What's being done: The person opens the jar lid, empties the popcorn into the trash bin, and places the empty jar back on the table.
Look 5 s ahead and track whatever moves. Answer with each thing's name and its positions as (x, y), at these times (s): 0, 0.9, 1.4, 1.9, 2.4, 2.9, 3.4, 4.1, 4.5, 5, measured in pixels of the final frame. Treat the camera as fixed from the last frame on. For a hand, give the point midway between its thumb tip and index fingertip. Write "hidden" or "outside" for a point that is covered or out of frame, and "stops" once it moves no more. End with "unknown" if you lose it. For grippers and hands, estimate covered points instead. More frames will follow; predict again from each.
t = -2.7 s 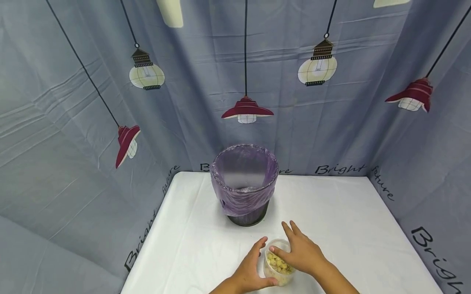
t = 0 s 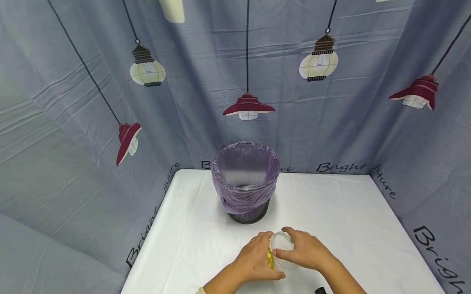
clear plastic jar: (272, 260) (264, 268) (266, 255) (267, 254) (266, 253) (266, 253) (262, 254) (253, 252) (244, 250) (208, 219)
clear round jar lid: (283, 249) (282, 257) (296, 238) (322, 236) (326, 243) (326, 244) hidden hidden hidden hidden
yellow popcorn: (270, 260) (260, 272) (262, 258) (263, 256) (261, 256) (260, 256) (257, 256) (248, 255) (240, 252) (206, 223)
left hand: (286, 254) (278, 260) (274, 251) (274, 249) (273, 250) (272, 249) (268, 249) (258, 247) (249, 244) (215, 217)
right hand: (284, 241) (289, 255) (298, 237) (320, 232) (329, 243) (324, 235) (295, 178) (272, 161) stops

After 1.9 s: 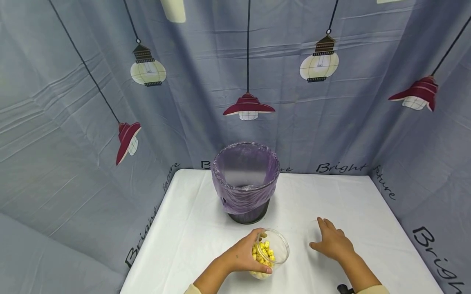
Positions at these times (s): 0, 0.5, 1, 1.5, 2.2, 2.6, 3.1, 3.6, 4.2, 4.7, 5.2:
clear plastic jar: (267, 254) (266, 254) (266, 254) (262, 255) (253, 252) (244, 250) (209, 220) (192, 186) (208, 160) (223, 157) (225, 155)
yellow popcorn: (263, 256) (261, 256) (261, 256) (257, 256) (248, 255) (240, 252) (206, 223) (189, 191) (203, 165) (214, 162) (228, 161)
left hand: (274, 250) (273, 250) (272, 250) (268, 250) (258, 247) (249, 245) (215, 217) (198, 184) (213, 159) (227, 157) (234, 154)
right hand: (320, 233) (329, 244) (324, 235) (296, 178) (272, 162) stops

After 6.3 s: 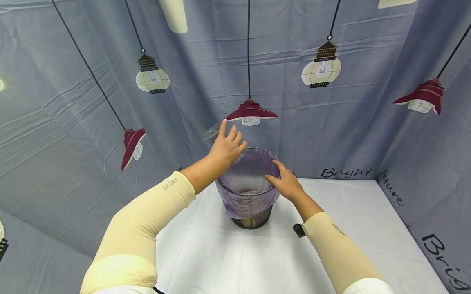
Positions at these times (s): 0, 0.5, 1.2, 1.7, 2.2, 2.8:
clear plastic jar: (223, 142) (220, 146) (191, 183) (212, 236) (246, 255) (279, 266)
left hand: (241, 153) (229, 147) (196, 184) (216, 235) (250, 256) (282, 265)

